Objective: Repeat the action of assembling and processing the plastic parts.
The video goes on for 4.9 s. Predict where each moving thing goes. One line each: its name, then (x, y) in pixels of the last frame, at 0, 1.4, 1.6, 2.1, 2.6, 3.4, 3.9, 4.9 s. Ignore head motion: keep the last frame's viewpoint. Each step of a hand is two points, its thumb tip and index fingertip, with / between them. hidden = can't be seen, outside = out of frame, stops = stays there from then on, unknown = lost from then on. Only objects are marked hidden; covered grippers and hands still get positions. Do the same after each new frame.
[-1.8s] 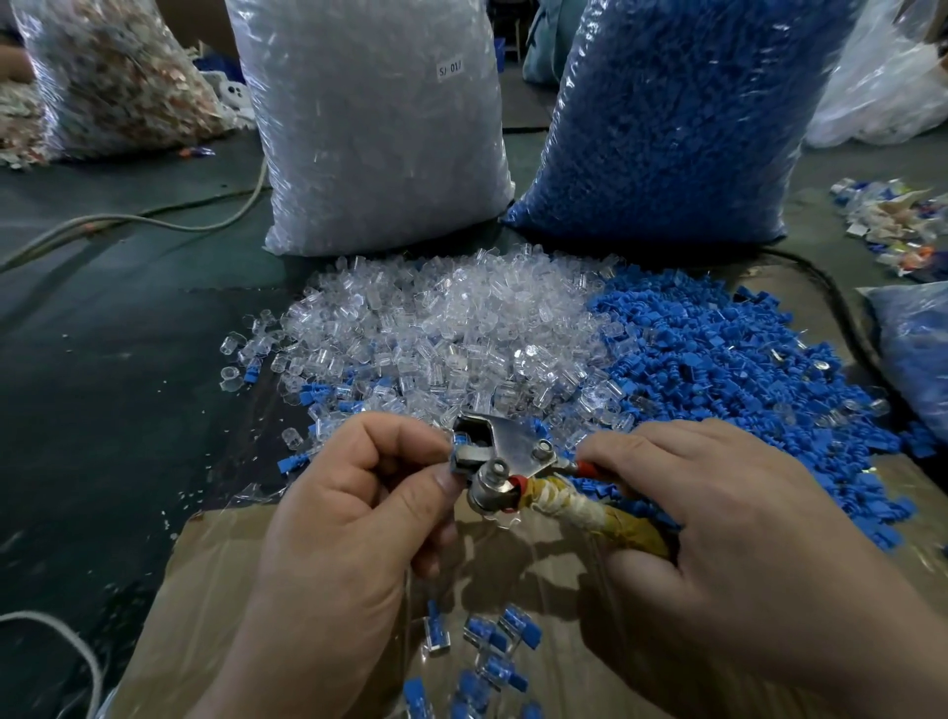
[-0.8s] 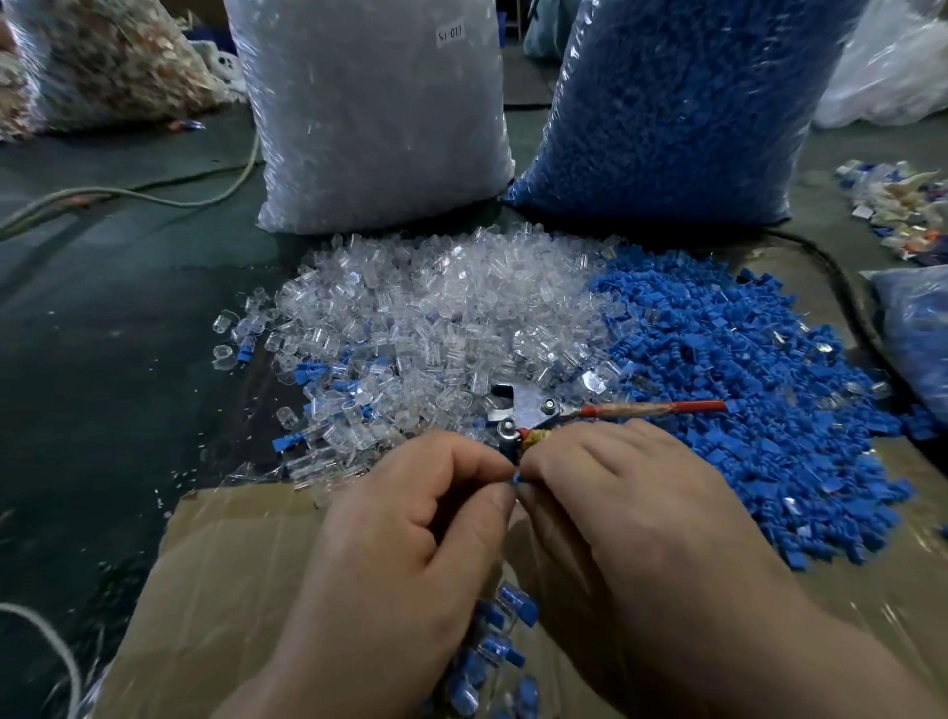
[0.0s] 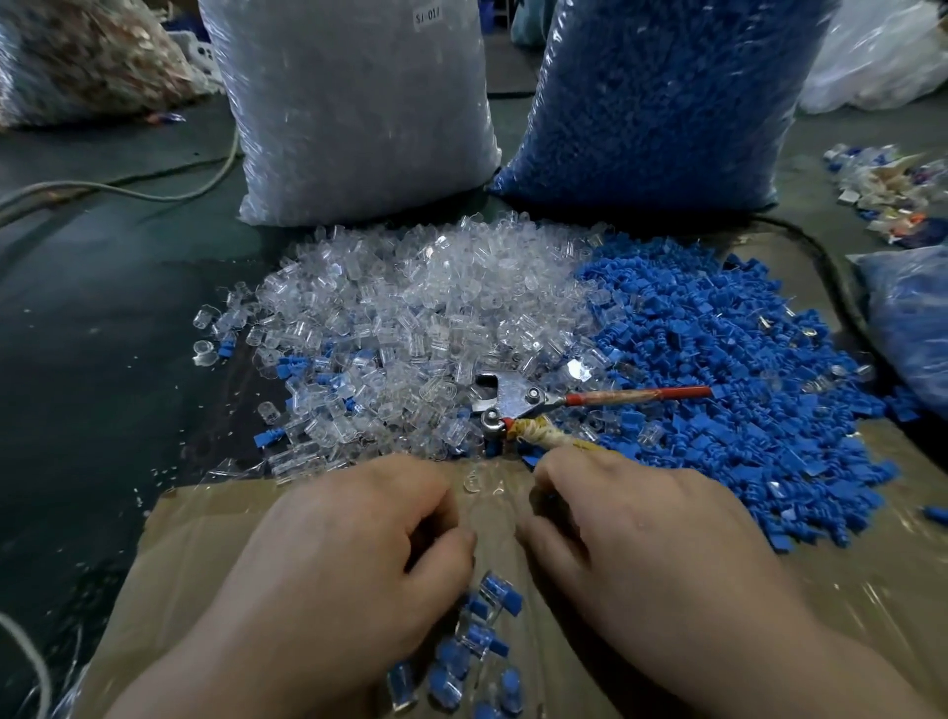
pliers with red and yellow handles: (533, 411) (533, 411) (533, 411) (533, 411) (533, 411) (536, 386) (516, 444) (540, 431)
assembled blue and clear plastic part: hidden (484, 459) (493, 462) (494, 465) (483, 482) (456, 444) (433, 426) (422, 426)
left hand: (478, 537)/(441, 534) (471, 472)/(476, 452) (488, 485)/(488, 454) (509, 477)/(504, 448) (487, 508)/(489, 454) (457, 470)/(450, 441) (427, 462)/(426, 420) (433, 447)/(422, 421)
right hand: (505, 507)/(540, 492) (510, 468)/(479, 452) (508, 465)/(475, 441) (502, 476)/(481, 448) (496, 497)/(468, 460) (573, 426)/(586, 385) (563, 501)/(557, 418) (561, 479)/(574, 396)

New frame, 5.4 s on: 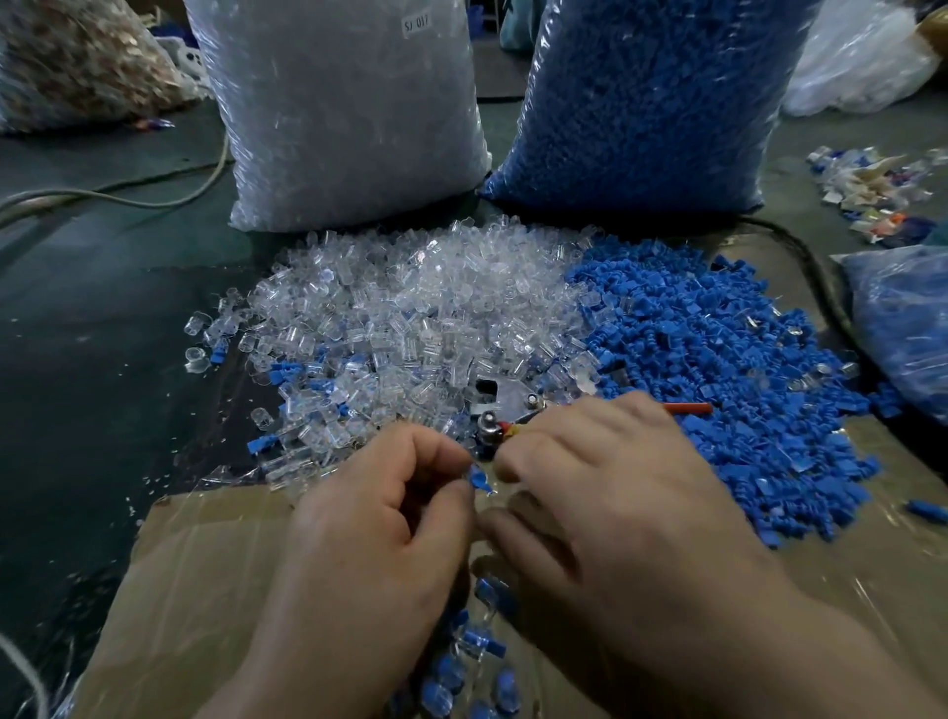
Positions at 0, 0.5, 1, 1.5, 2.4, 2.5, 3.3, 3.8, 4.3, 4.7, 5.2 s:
pliers with red and yellow handles: (521, 406) (521, 406) (521, 406) (521, 406) (521, 406) (521, 406) (521, 419) (514, 430) (518, 440) (517, 447) (515, 450)
assembled blue and clear plastic part: (480, 479) (478, 496) (475, 492) (514, 498) (476, 466) (466, 466) (426, 416) (421, 407) (421, 408) (423, 410) (432, 409)
left hand: (475, 483)/(477, 459) (489, 447)/(463, 497) (465, 463)/(460, 515) (520, 490)/(520, 484) (478, 490)/(461, 461) (464, 494)/(456, 465) (423, 441)/(419, 431) (420, 440)/(410, 424) (425, 450)/(414, 425) (424, 459)/(417, 432) (448, 451)/(426, 422)
right hand: (485, 494)/(505, 473) (487, 480)/(501, 499) (475, 479)/(495, 503) (520, 494)/(537, 536) (494, 485)/(488, 472) (529, 471)/(531, 395) (575, 493)/(556, 412) (545, 540)/(531, 422) (546, 510)/(535, 432) (561, 516)/(548, 460) (558, 515)/(545, 455)

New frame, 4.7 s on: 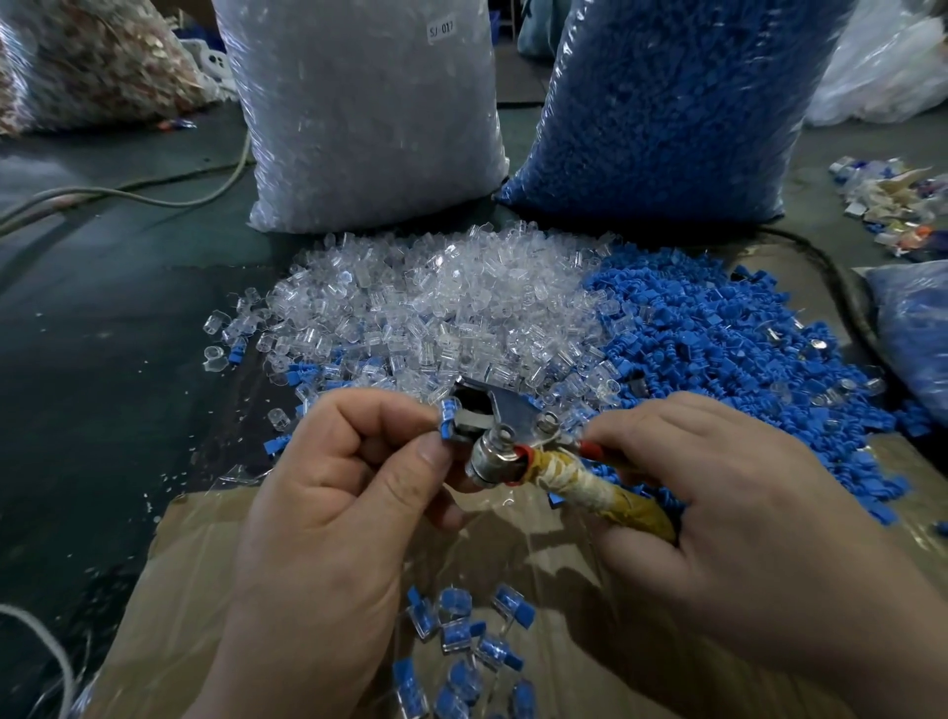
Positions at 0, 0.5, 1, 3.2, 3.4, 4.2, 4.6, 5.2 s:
pliers with red and yellow handles: (542, 457) (540, 460) (539, 460) (563, 423) stops
assembled blue and clear plastic part: (449, 417) (459, 416) (458, 415) (539, 521) hidden hidden hidden hidden
left hand: (449, 468)/(442, 439) (478, 460)/(450, 429) (467, 453)/(448, 429) (556, 503)/(545, 506) (494, 470)/(461, 518) (494, 499)/(472, 389) (498, 516)/(472, 402) (475, 510)/(489, 459)
right hand: (586, 529)/(570, 471) (583, 528)/(567, 466) (582, 536)/(559, 457) (541, 538)/(569, 586) (557, 503)/(589, 531) (485, 490)/(488, 446) (471, 501)/(492, 463) (494, 511)/(514, 489)

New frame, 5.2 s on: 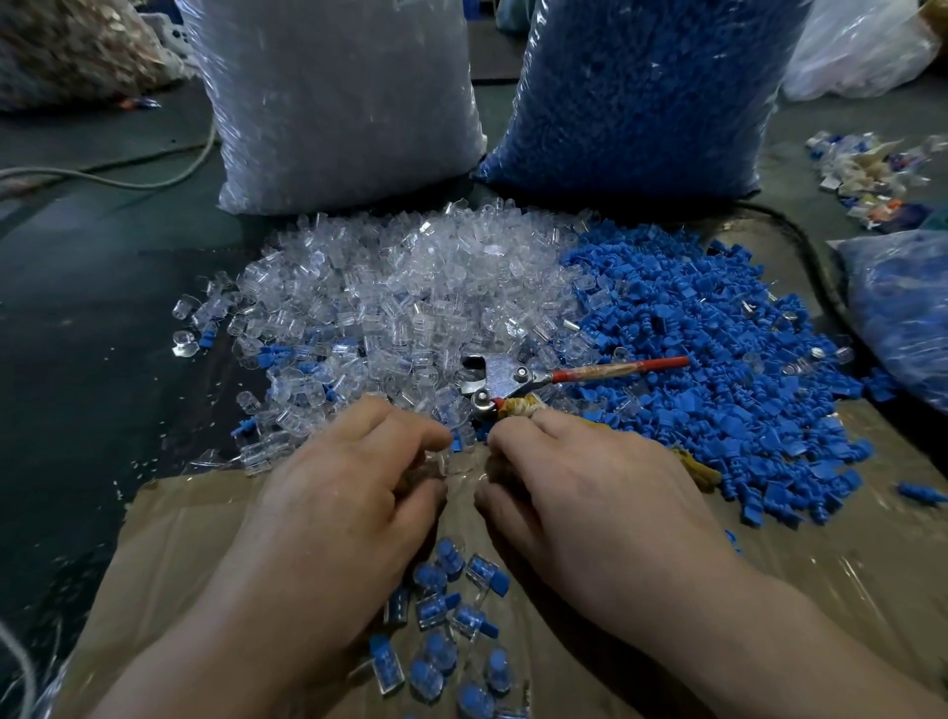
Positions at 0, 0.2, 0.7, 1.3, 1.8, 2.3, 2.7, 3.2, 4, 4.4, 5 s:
pliers with red and yellow handles: (523, 387) (523, 387) (523, 387) (523, 387) (523, 387) (523, 387) (523, 387) (523, 387) (523, 387) (530, 387) (524, 414)
small blue plastic insert: hidden hidden hidden hidden (661, 355) (548, 424) (511, 444) (492, 447) (470, 442) (459, 435) (422, 402)
small clear plastic cap: hidden hidden hidden hidden (469, 465) (489, 467) (466, 441) (479, 442) (471, 430) (459, 421) (425, 387)
left hand: (448, 483)/(462, 434) (477, 500)/(469, 419) (480, 499)/(477, 427) (446, 467)/(459, 429) (466, 459)/(468, 462) (482, 472)/(483, 472) (464, 461)/(453, 457) (494, 465)/(480, 428) (464, 462)/(462, 440) (453, 462)/(451, 424) (427, 435)/(420, 401)
right hand: (466, 483)/(488, 462) (507, 469)/(536, 471) (618, 397)/(652, 347) (619, 367)/(607, 367) (649, 312)/(646, 316) (558, 418)/(517, 413) (513, 451)/(506, 443) (488, 463)/(493, 445) (545, 439)/(572, 328) (555, 423)/(564, 365) (568, 475)/(551, 395)

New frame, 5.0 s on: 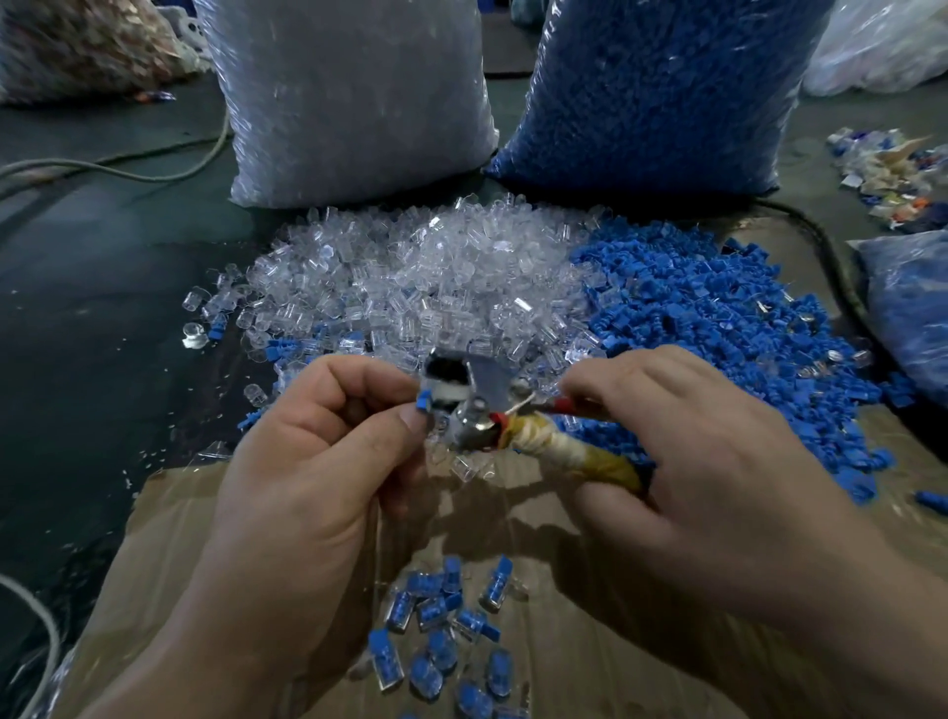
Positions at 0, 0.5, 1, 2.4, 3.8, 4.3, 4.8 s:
pliers with red and yellow handles: (526, 417) (520, 412) (517, 417) (531, 391) (525, 384) stops
small blue plastic insert: (424, 400) (419, 398) (419, 397) (462, 441) hidden hidden hidden
small clear plastic cap: (427, 385) (420, 380) (419, 376) (462, 428) hidden hidden hidden
left hand: (428, 434)/(421, 400) (414, 429)/(412, 394) (412, 431)/(415, 393) (448, 449)/(453, 421) (471, 531)/(432, 532) (483, 506)/(478, 452) (443, 459)/(445, 439)
right hand: (571, 478)/(556, 396) (569, 475)/(555, 385) (564, 479)/(551, 382) (549, 431)/(581, 367) (486, 462)/(491, 424) (498, 464)/(502, 456) (512, 436)/(511, 451)

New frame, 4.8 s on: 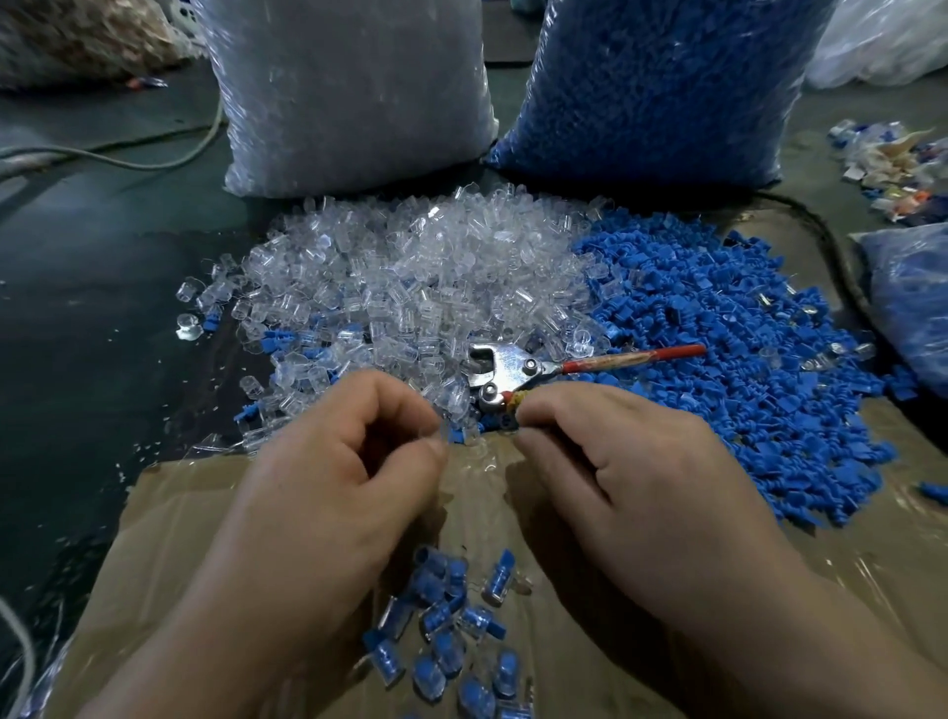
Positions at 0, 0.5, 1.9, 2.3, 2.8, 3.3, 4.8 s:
pliers with red and yellow handles: (527, 375) (527, 375) (527, 375) (531, 390) (549, 332) (512, 413) (519, 428)
small blue plastic insert: hidden (490, 443) (472, 441) (445, 429) (428, 419) (410, 388) (434, 406)
small clear plastic cap: (443, 434) (464, 430) (461, 427) (441, 415) (431, 403) (412, 368) (435, 387)
left hand: (446, 452)/(448, 432) (464, 445)/(448, 434) (463, 459)/(460, 431) (426, 458)/(435, 427) (415, 448)/(423, 416) (417, 414)/(399, 384) (413, 422)/(431, 399)
right hand: (517, 428)/(515, 443) (497, 446)/(494, 446) (530, 440)/(523, 363) (560, 442)/(583, 353) (580, 392)/(587, 340) (573, 473)/(541, 386) (564, 491)/(536, 402)

